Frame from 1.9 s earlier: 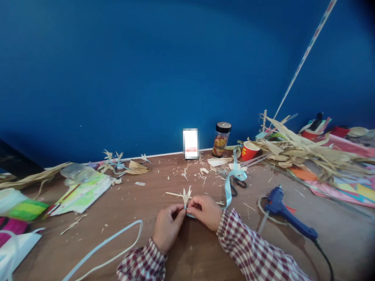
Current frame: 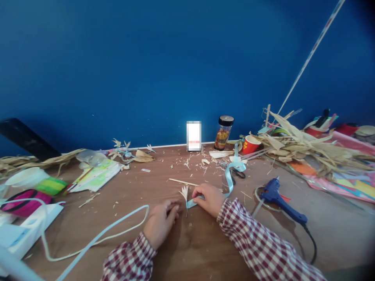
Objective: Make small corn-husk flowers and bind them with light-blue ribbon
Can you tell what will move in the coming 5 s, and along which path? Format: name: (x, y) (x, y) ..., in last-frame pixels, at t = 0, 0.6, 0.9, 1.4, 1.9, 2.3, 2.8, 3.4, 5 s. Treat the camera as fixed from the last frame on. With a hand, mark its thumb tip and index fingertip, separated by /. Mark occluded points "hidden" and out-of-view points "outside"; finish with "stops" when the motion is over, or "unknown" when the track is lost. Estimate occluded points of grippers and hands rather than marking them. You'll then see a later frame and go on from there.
left hand: (178, 205)/(179, 201) (183, 208)/(189, 204) (181, 202)/(185, 201) (190, 206)/(193, 201) (183, 215)/(191, 201) (184, 216)/(190, 199) (184, 215)/(190, 200) (184, 215)/(190, 200) (176, 233)/(175, 233)
right hand: (195, 200)/(194, 198) (198, 200)/(194, 199) (215, 201)/(210, 205) (263, 219)/(260, 227) (251, 225)/(247, 232) (247, 209)/(242, 212) (239, 165)/(239, 163) (241, 153)/(235, 151) (297, 194)/(239, 185)

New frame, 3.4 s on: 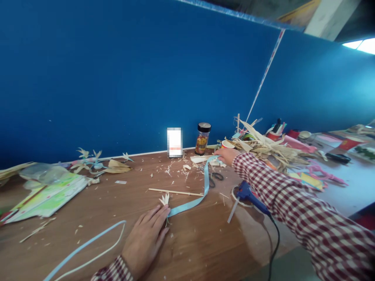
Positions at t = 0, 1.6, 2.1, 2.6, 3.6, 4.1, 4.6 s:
left hand: (165, 227)/(171, 209) (154, 249)/(155, 249) unknown
right hand: (218, 157)/(213, 155) (257, 190)/(214, 188) (243, 172)/(244, 177) (215, 244)/(206, 230) (181, 251)/(176, 248) (215, 190)/(215, 199) (246, 153)/(248, 153)

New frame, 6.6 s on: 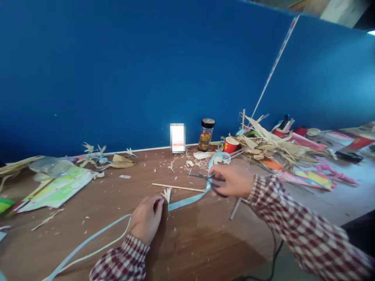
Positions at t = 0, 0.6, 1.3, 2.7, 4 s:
small corn-husk flower: (168, 196) (172, 192) (175, 181) (161, 180) (161, 178)
light-blue ribbon: (208, 186) (208, 186) (210, 171) (210, 175) (206, 179)
black-handled scissors: (209, 179) (193, 181) (201, 172) (193, 185) (176, 202)
thin wooden stick: (179, 187) (179, 187) (179, 187) (187, 167) (191, 171)
left hand: (163, 200)/(164, 199) (171, 196)/(168, 204) (175, 190)/(175, 186) (165, 186)/(162, 186) (166, 185)/(162, 186)
right hand: (213, 192)/(211, 176) (188, 186)/(189, 175) (197, 179)/(196, 167) (189, 193)/(189, 181) (176, 210)/(172, 210)

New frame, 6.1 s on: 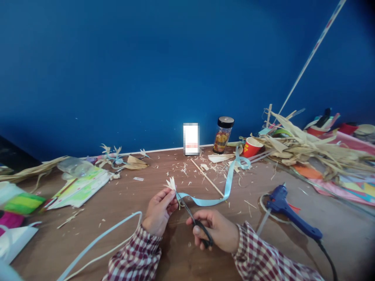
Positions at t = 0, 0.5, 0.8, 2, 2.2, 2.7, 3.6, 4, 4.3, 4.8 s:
right hand: (192, 228)/(188, 225) (191, 227)/(189, 223) (191, 228)/(188, 224) (191, 228)/(188, 224) (192, 228)/(188, 224) (192, 227)/(189, 225) (197, 222)/(189, 225) stops

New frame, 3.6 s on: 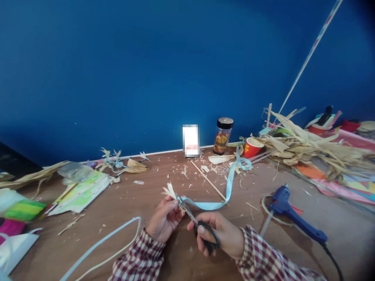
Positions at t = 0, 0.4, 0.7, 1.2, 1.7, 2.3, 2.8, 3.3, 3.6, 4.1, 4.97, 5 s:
left hand: (180, 201)/(178, 198) (180, 200)/(177, 199) (180, 199)/(177, 198) (181, 200)/(177, 199) (181, 201)/(175, 201) (180, 201)/(176, 203) stops

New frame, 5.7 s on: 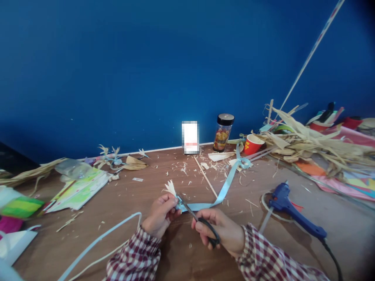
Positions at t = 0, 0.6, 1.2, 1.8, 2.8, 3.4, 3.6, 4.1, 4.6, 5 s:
right hand: (195, 223)/(194, 228) (193, 227)/(192, 229) (193, 227)/(192, 230) (192, 226)/(191, 230) (192, 225)/(191, 229) (191, 225)/(192, 230) (193, 223)/(191, 231) (195, 223)/(193, 231) (196, 232)/(188, 228) (193, 221)/(188, 230)

